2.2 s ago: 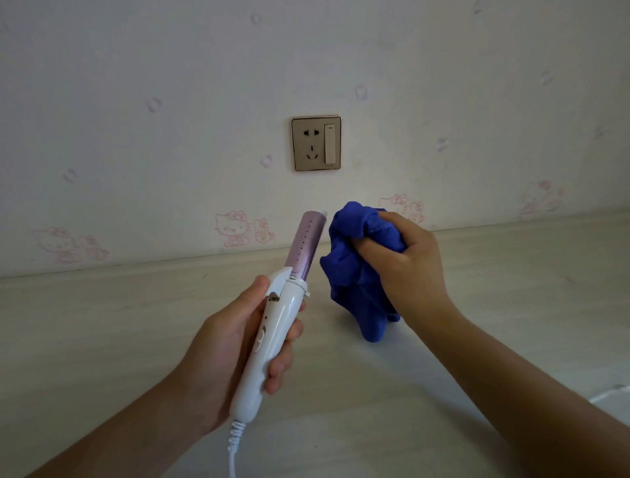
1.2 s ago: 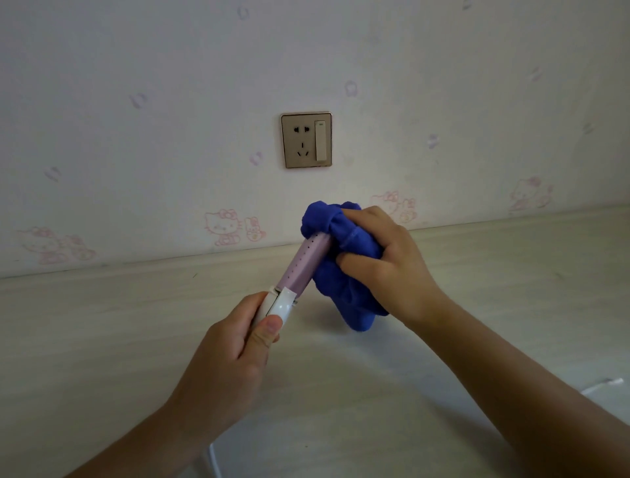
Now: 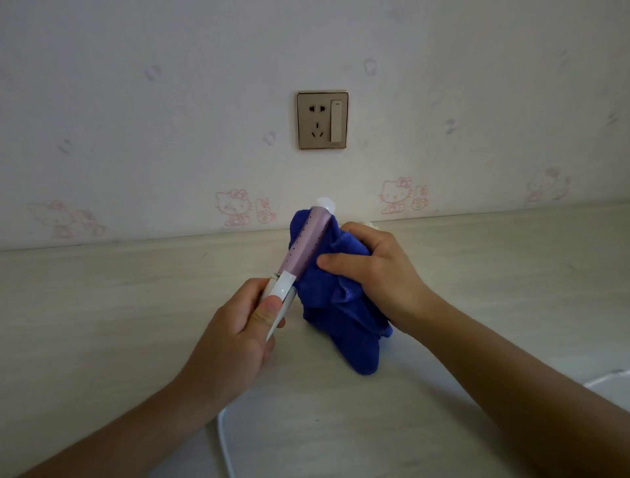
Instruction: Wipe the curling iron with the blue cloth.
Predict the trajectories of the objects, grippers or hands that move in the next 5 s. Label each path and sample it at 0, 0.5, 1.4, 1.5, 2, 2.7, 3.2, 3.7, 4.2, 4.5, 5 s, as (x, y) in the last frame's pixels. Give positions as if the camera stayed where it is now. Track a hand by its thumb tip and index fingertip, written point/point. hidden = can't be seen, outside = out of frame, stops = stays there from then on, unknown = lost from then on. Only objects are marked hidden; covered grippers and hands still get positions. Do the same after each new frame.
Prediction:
white and purple curling iron: (278, 296) (275, 304) (272, 296) (268, 291) (272, 294) (274, 296) (259, 291) (242, 281) (265, 294) (244, 276) (216, 270)
blue cloth: (337, 289) (336, 281) (349, 251) (333, 271) (364, 242) (365, 251) (319, 287) (306, 307) (360, 249) (378, 245) (345, 265)
left hand: (277, 290)/(289, 296) (276, 298)/(286, 317) (273, 295)/(281, 304) (271, 286)/(277, 300) (272, 293)/(278, 302) (272, 291)/(283, 298) (263, 281)/(269, 302) (244, 276)/(257, 292) (259, 283)/(265, 309) (227, 257)/(274, 284) (212, 255)/(248, 278)
right hand: (316, 256)/(318, 251) (327, 246)/(327, 235) (345, 223)/(346, 215) (319, 250)/(321, 241) (359, 216)/(358, 208) (356, 227)/(360, 221) (312, 259)/(313, 256) (299, 275)/(304, 279) (362, 221)/(363, 216) (384, 217)/(387, 211) (348, 237)/(347, 236)

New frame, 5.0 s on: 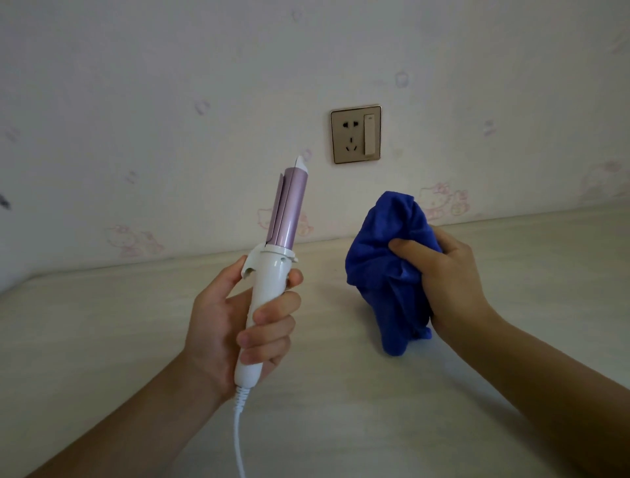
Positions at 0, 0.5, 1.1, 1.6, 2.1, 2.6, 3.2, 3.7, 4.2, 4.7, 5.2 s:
white and purple curling iron: (270, 276) (273, 274) (318, 299) (318, 297) (313, 294) (317, 291) (323, 288) (310, 290) (320, 288) (305, 293) (311, 292)
blue cloth: (390, 270) (385, 270) (416, 236) (413, 258) (387, 299) (394, 270) (410, 252) (368, 302) (396, 266) (370, 290) (370, 299)
left hand: (264, 262)/(299, 284) (260, 257)/(315, 272) (308, 296)/(328, 305) (314, 303)/(324, 306) (315, 286)/(327, 295) (317, 290)/(328, 293) (320, 287)/(331, 291) (313, 284)/(316, 303) (318, 288)/(324, 294) (305, 291)/(315, 299) (306, 286)/(318, 301)
right hand: (393, 242)/(391, 242) (386, 241)/(385, 241) (414, 211)/(411, 212) (402, 242)/(398, 239) (364, 275)/(365, 280) (378, 245)/(375, 240) (400, 228)/(400, 230) (352, 278)/(366, 291) (383, 244)/(381, 241) (360, 265)/(365, 273) (354, 275)/(364, 285)

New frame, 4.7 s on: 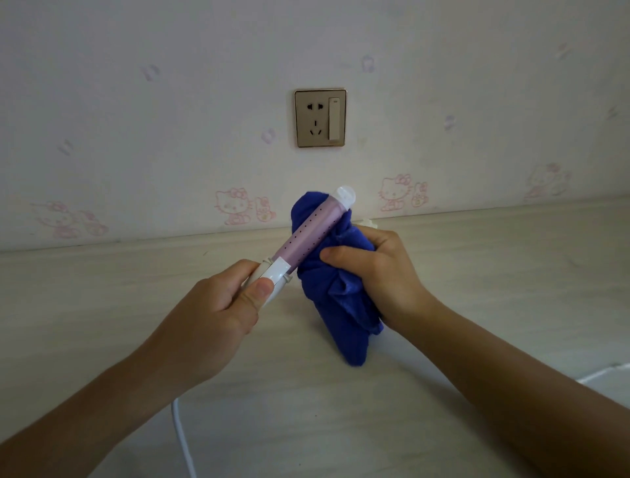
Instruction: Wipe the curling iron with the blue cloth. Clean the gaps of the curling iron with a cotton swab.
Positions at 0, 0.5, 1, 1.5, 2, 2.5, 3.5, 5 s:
white and purple curling iron: (266, 279) (277, 278) (298, 279) (280, 286) (255, 278) (240, 274) (227, 288) (227, 288)
blue cloth: (335, 277) (333, 286) (377, 243) (336, 292) (374, 255) (384, 263) (419, 255) (419, 255)
cotton swab: (603, 372) (603, 372) (603, 372) (603, 372) (603, 372) (603, 372) (603, 372) (338, 350)
left hand: (268, 277)/(279, 286) (270, 273)/(282, 289) (284, 277)/(293, 287) (276, 281)/(284, 292) (263, 287)/(264, 288) (263, 292)/(251, 272) (406, 321)/(389, 306) (326, 342)/(330, 346)
right hand: (327, 252)/(332, 260) (321, 262)/(331, 273) (367, 221)/(370, 221) (322, 269)/(334, 279) (371, 239)/(374, 232) (387, 247)/(380, 238) (531, 322)/(517, 312) (343, 341)/(339, 351)

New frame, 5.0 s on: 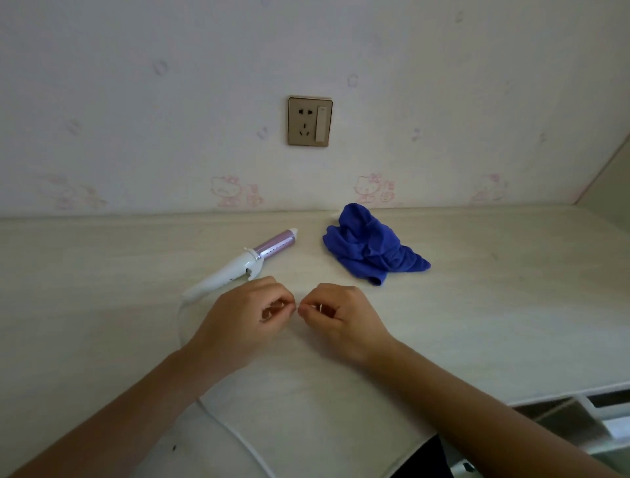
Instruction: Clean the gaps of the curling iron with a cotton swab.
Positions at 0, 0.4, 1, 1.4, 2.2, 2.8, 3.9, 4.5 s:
white and purple curling iron: (239, 266) (239, 266) (239, 266) (239, 266) (212, 225) (236, 227) (253, 255) (248, 253)
cotton swab: (297, 306) (286, 309) (294, 310) (290, 313) (265, 240) (263, 230) (271, 256) (259, 269)
left hand: (290, 307)/(293, 310) (285, 309)/(279, 314) (291, 308)/(278, 316) (290, 298)/(279, 313) (210, 233)/(233, 248) (235, 229)/(244, 237) (237, 238)/(256, 247) (242, 225)/(265, 249)
right hand: (302, 307)/(299, 314) (298, 310)/(318, 320) (301, 310)/(319, 329) (292, 311)/(293, 324) (277, 252)/(273, 256) (276, 240)/(268, 236) (277, 252)/(272, 256) (270, 267)/(268, 270)

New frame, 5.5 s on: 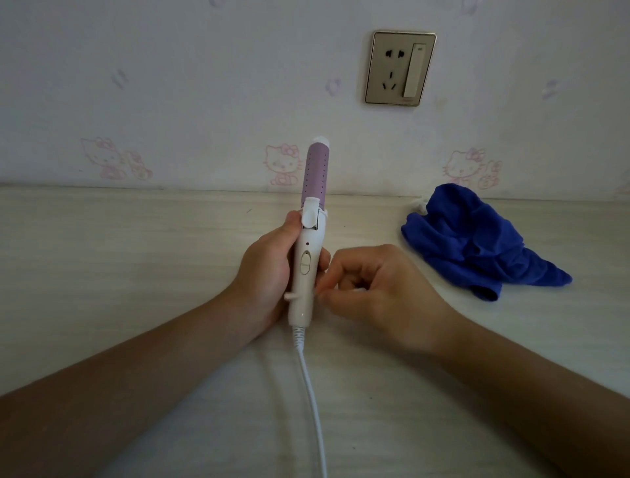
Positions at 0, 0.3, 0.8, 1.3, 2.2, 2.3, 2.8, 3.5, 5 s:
white and purple curling iron: (310, 235) (307, 234) (320, 245) (316, 246) (315, 248) (315, 247) (313, 238) (313, 242) (315, 253)
cotton swab: (319, 295) (323, 286) (350, 245) (347, 247) (335, 259) (326, 284) (325, 294) (318, 297) (336, 259)
left hand: (298, 208)/(328, 241) (294, 213)/(326, 239) (308, 201)/(349, 245) (306, 212)/(340, 254) (303, 213)/(342, 258) (302, 214)/(344, 258) (297, 208)/(340, 240) (292, 212)/(337, 244) (309, 213)/(337, 248)
right hand: (323, 295)/(325, 301) (326, 286)/(329, 292) (353, 248)/(352, 252) (352, 248)/(353, 253) (339, 265)/(338, 270) (331, 283)/(327, 290) (325, 291)/(320, 298) (319, 294)/(315, 300) (340, 261)/(341, 267)

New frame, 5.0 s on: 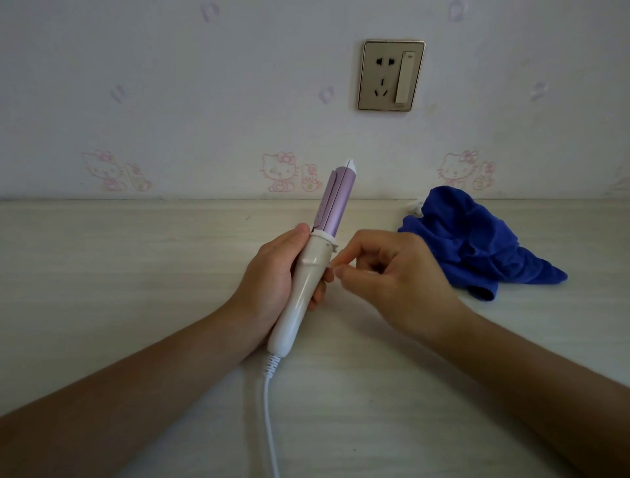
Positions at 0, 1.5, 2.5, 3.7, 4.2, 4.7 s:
white and purple curling iron: (313, 259) (318, 259) (309, 263) (302, 251) (303, 260) (303, 265)
cotton swab: (334, 265) (347, 250) (342, 255) (316, 303) (321, 289) (318, 293)
left hand: (306, 221)/(334, 254) (302, 224)/(336, 250) (316, 222)/(332, 254) (322, 228)/(322, 241) (310, 228)/(321, 250) (311, 227)/(324, 255)
right hand: (338, 267)/(339, 273) (351, 250)/(350, 258) (348, 260)/(347, 265) (320, 304)/(318, 310) (323, 287)/(321, 293) (320, 293)/(320, 300)

